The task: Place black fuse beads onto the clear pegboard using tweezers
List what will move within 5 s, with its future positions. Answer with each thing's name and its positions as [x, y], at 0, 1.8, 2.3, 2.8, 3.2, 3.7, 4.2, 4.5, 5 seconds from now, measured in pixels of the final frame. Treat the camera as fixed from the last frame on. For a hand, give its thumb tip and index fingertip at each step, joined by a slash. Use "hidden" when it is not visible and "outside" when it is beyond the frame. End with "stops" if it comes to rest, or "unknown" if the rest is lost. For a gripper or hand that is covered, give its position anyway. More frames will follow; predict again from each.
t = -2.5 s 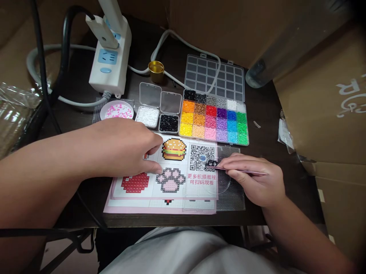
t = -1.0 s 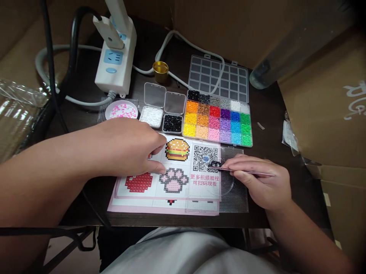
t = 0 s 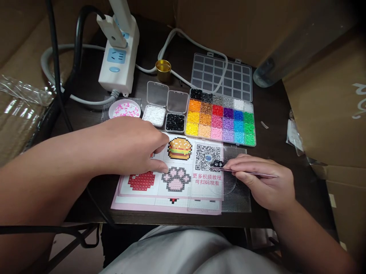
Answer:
pink tweezers: [248, 173] hidden hidden [277, 138] [206, 119] [199, 123] stops
left hand: [161, 166]/[146, 157] [163, 169]/[148, 158] [162, 172]/[150, 159] stops

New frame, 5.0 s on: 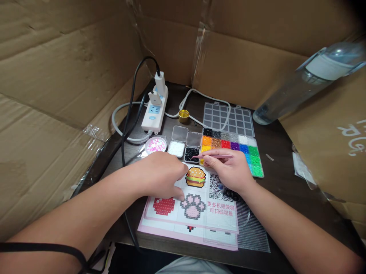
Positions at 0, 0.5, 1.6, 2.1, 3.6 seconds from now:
pink tweezers: [214, 156] [215, 156] [214, 156] [246, 154] [265, 204]
right hand: [202, 157]/[199, 157] [203, 157]/[200, 157] [203, 156]/[199, 157] [233, 153]/[230, 153] [250, 197]/[248, 199]

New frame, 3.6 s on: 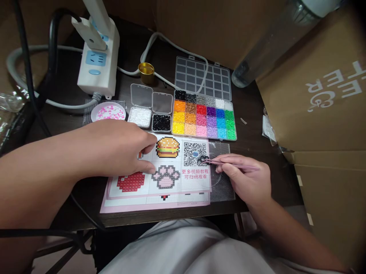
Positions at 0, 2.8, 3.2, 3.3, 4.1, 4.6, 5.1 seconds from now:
pink tweezers: [232, 165] hidden [253, 125] [255, 127] [200, 121] [187, 123] [189, 122]
left hand: [151, 166]/[138, 157] [154, 176]/[143, 159] [153, 177]/[141, 161] [151, 177]/[138, 162] [150, 175]/[139, 161] stops

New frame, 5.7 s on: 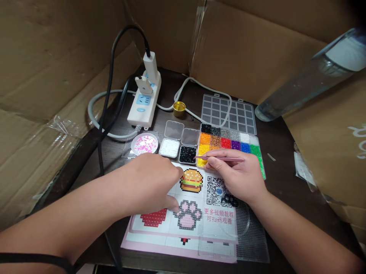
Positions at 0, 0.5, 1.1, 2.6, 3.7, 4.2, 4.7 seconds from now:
pink tweezers: [220, 158] [242, 160] [296, 232] [267, 219] [305, 158] [286, 162] hidden
right hand: [206, 158]/[202, 159] [223, 152]/[221, 153] [272, 222]/[267, 227] [250, 209]/[244, 214] [298, 153]/[298, 157] [278, 158]/[272, 156] unknown

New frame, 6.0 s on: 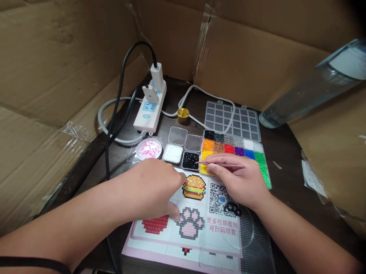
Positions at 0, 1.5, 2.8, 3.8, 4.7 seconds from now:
pink tweezers: [221, 164] [229, 157] [282, 226] [279, 227] [277, 228]
left hand: [176, 217]/[167, 194] [176, 215]/[168, 192] [179, 206]/[168, 190] [179, 215]/[168, 193] [178, 213]/[168, 190]
right hand: [207, 164]/[201, 164] [215, 157]/[213, 157] [261, 218]/[260, 226] [258, 219]/[258, 226] [254, 220]/[254, 226]

